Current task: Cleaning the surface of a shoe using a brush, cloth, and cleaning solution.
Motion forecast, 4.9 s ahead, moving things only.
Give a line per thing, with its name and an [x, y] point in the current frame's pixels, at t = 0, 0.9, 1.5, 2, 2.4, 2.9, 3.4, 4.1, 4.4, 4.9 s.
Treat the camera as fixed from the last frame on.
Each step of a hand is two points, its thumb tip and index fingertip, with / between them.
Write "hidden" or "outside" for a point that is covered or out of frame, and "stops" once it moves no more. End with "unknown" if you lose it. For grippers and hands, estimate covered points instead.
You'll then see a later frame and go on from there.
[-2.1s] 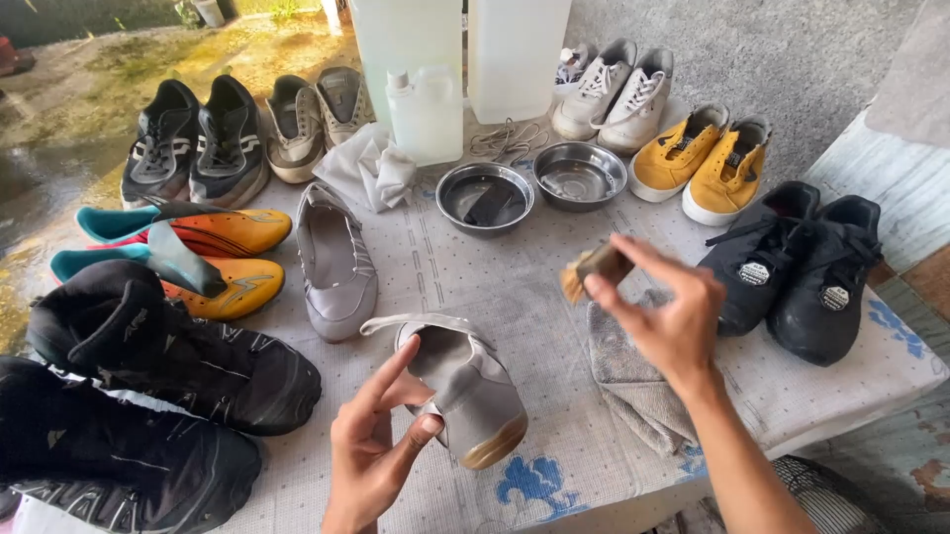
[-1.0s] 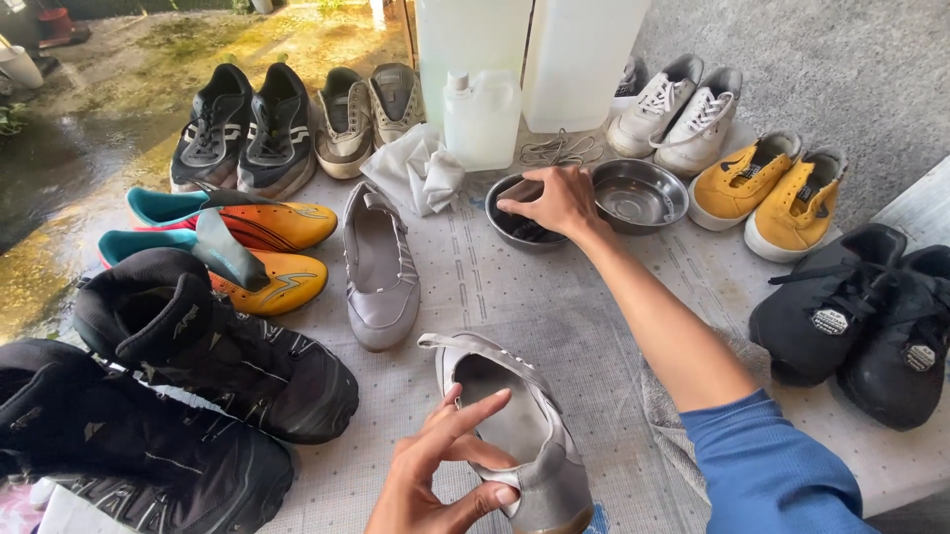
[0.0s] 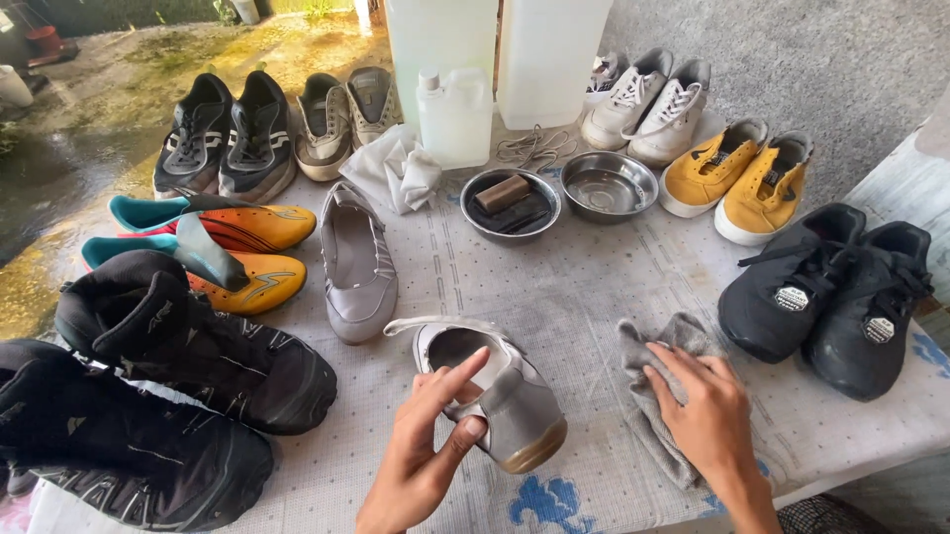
grey strapped flat shoe: [484, 389] [492, 364] [494, 358] [492, 358] [498, 360] [498, 371] [484, 376] [463, 385] stops
grey cleaning cloth: [665, 389] [562, 360] [564, 371] [554, 374] [576, 402] [583, 392] [560, 383] [514, 431] [553, 391] [540, 465]
left hand: [478, 420]/[485, 354] [530, 368]/[507, 293] [536, 363]/[504, 296] [509, 348]/[497, 295] [499, 369]/[455, 299] [488, 369]/[432, 293] [465, 373]/[407, 293] [449, 380]/[411, 290] [426, 378]/[396, 298] [427, 368]/[392, 293]
right hand: [648, 373]/[650, 346] [558, 384]/[552, 338] [571, 366]/[561, 331] [555, 362]/[551, 324] [633, 373]/[609, 276] [637, 326]/[590, 277] [611, 301]/[576, 306] [517, 407]/[464, 361] [603, 307]/[565, 267] [576, 439]/[541, 399]

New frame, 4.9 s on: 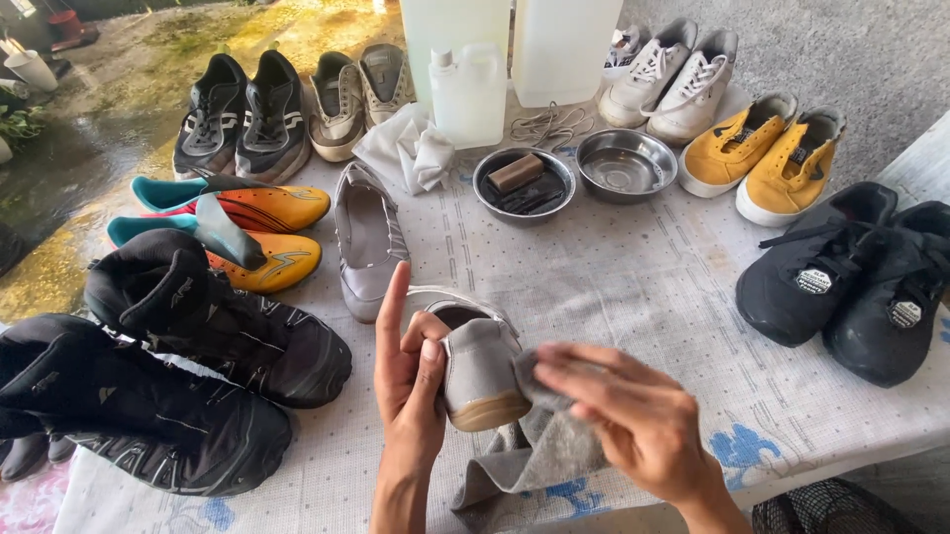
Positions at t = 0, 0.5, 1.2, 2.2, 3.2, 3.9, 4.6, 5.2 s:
grey strapped flat shoe: [472, 363] [464, 362] [475, 366] [495, 367] [505, 362] [520, 341] [530, 314] [524, 323]
grey cleaning cloth: [543, 438] [532, 442] [551, 436] [542, 457] [621, 409] [583, 413] [575, 412] [575, 379]
left hand: [433, 342]/[400, 269] [411, 352]/[372, 284] [418, 362]/[375, 301] [474, 364]/[441, 292] [514, 368]/[472, 288] [553, 327]/[506, 252] [548, 281]/[497, 225] [540, 293]/[482, 243]
right hand: [579, 412]/[545, 374] [563, 405]/[549, 366] [602, 374]/[594, 332] [552, 411]/[534, 365] [547, 420]/[530, 370] [595, 375]/[589, 324] [611, 386]/[597, 349] [576, 361]/[579, 316]

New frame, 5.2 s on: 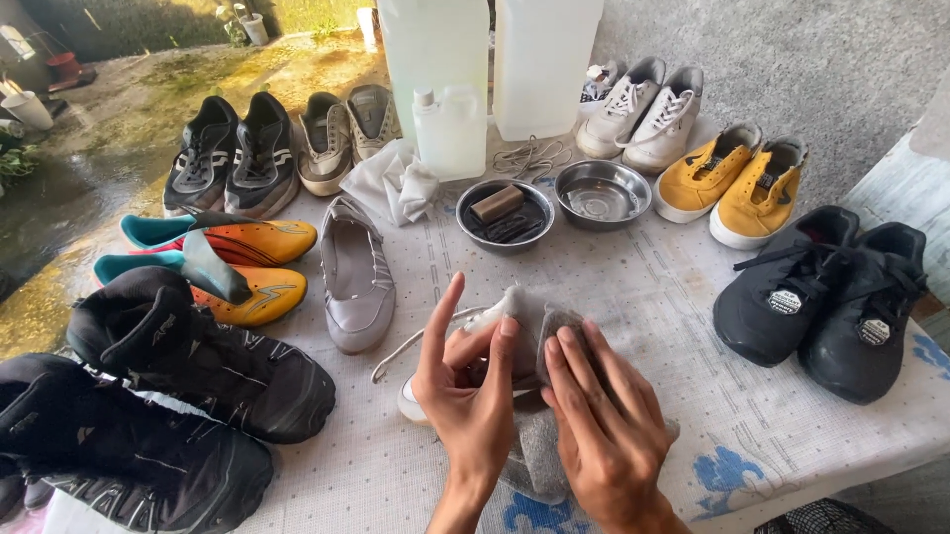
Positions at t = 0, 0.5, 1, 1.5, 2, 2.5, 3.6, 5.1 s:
grey strapped flat shoe: [497, 353] [503, 363] [499, 397] [459, 416] [462, 421] [453, 428] [467, 434] [470, 432]
grey cleaning cloth: [546, 408] [618, 403] [584, 419] [562, 405] [539, 407] [545, 412] [544, 406] [560, 404]
left hand: [512, 323]/[456, 277] [525, 336]/[466, 284] [469, 380]/[437, 318] [415, 385]/[380, 322] [435, 374]/[407, 306] [395, 429]/[389, 304] [427, 409]/[431, 310] [427, 409]/[441, 314]
right hand: [546, 390]/[549, 345] [738, 339]/[711, 298] [628, 372]/[603, 338] [530, 458]/[498, 419] [511, 447]/[460, 412] [570, 421]/[562, 362] [550, 442]/[491, 414] [526, 459]/[492, 410]

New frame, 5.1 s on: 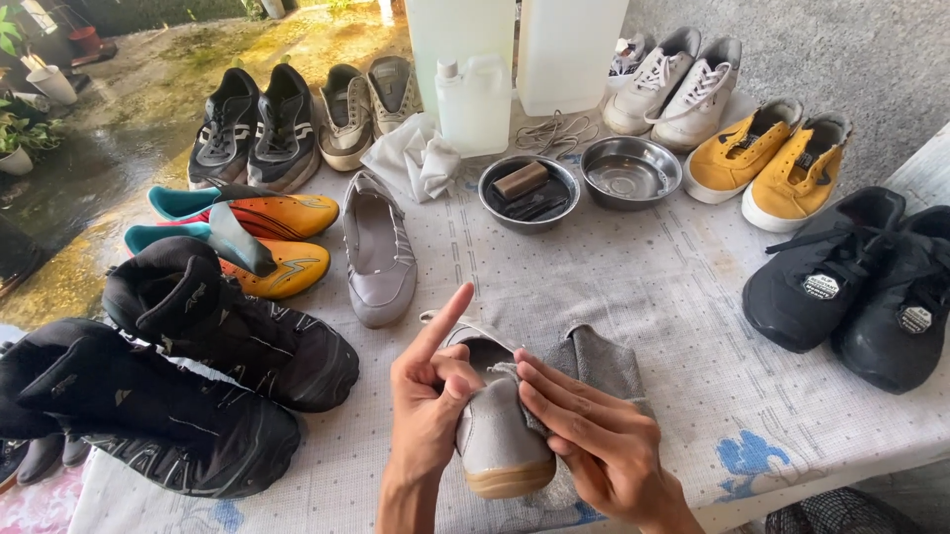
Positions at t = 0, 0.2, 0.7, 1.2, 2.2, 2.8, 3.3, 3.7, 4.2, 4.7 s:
grey strapped flat shoe: [497, 408] [495, 408] [527, 408] [538, 407] [482, 394] [485, 391] [529, 388] [539, 385] [521, 388] [523, 386]
grey cleaning cloth: [591, 383] [590, 383] [586, 375] [604, 393] [594, 412] [592, 409] [589, 401] [599, 400] [604, 405] [667, 365]
left hand: [457, 384]/[467, 290] [456, 385]/[459, 289] [508, 369]/[506, 283] [515, 342]/[516, 265] [403, 369]/[434, 261] [409, 362]/[434, 277] [509, 351]/[515, 282] [510, 348]/[517, 281] [475, 359]/[483, 282] [451, 385]/[474, 295]
right hand: [555, 436]/[521, 386] [553, 436]/[520, 389] [577, 425]/[538, 374] [632, 405]/[597, 364] [588, 472]/[552, 434] [574, 465]/[559, 431] [586, 444]/[573, 399] [600, 408]/[583, 370] [656, 340]/[635, 317] [575, 434]/[556, 339]

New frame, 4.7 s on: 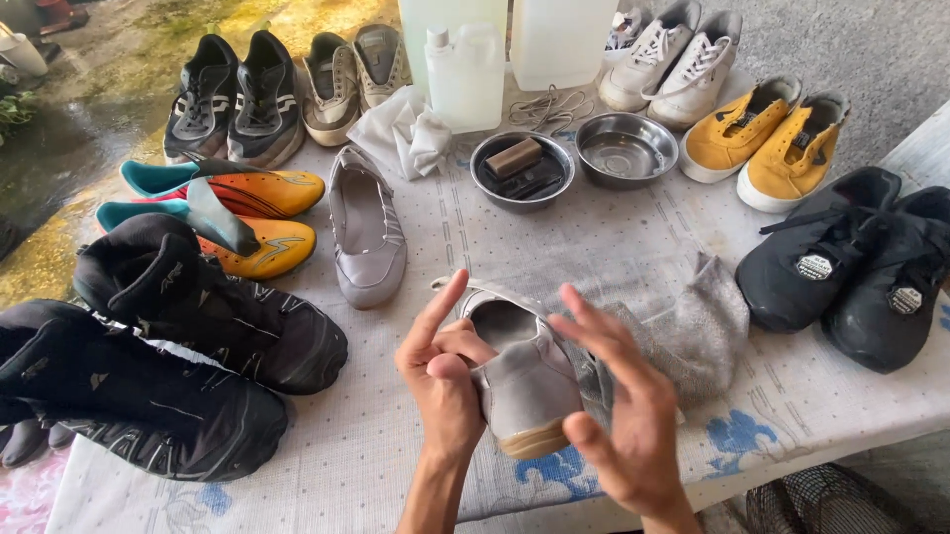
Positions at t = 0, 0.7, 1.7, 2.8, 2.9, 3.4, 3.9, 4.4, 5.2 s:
grey strapped flat shoe: [515, 368] [521, 374] [527, 374] [507, 306] [509, 300] [510, 285] [516, 283] [525, 278] [464, 304]
left hand: [441, 368]/[465, 275] [459, 375]/[478, 283] [466, 374]/[481, 281] [418, 310]/[449, 230] [425, 281]/[444, 222] [428, 274]/[436, 242] [429, 273]/[440, 250] [437, 269]/[445, 238] [418, 325]/[448, 284]
right hand: [569, 418]/[550, 320] [547, 403]/[554, 332] [524, 422]/[567, 331] [574, 284]/[549, 244] [579, 268]/[558, 246] [566, 295]/[564, 244] [574, 287]/[574, 235] [578, 284]/[581, 229] [500, 310]/[493, 250]

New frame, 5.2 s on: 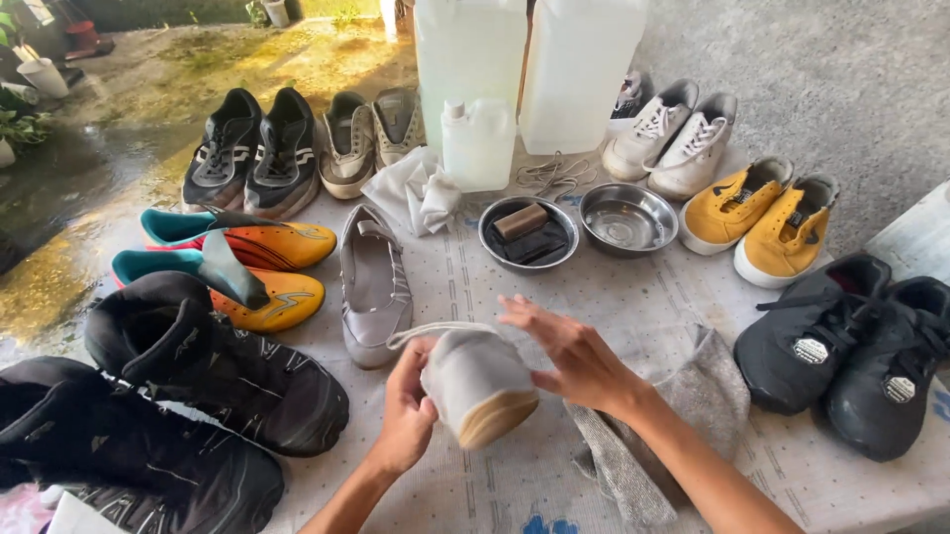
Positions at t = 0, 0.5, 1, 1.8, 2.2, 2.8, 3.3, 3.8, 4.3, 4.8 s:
wooden shoe brush: [520, 223] [520, 223] [520, 223] [516, 221] [513, 222] [524, 201] [521, 206] [533, 204] stops
grey strapped flat shoe: [472, 380] [483, 368] [508, 353] [508, 355] [499, 352] [499, 350] [500, 351] [497, 354] [500, 355] [506, 361]
left hand: [428, 405]/[456, 355] [519, 400]/[482, 313] [480, 417]/[456, 307] [454, 362]/[429, 313] [446, 356]/[431, 313] [443, 348]/[424, 308] [436, 342]/[415, 305] [423, 337]/[410, 303] [417, 336]/[418, 298] [457, 382]/[424, 297]
right hand: [505, 381]/[500, 320] [547, 379]/[538, 336] [579, 334]/[562, 287] [529, 225]/[518, 211] [523, 237]/[509, 218] [528, 213]/[523, 187] [524, 217]/[524, 191] [535, 216]/[538, 188] [535, 218]/[535, 191] [537, 215]/[530, 186]

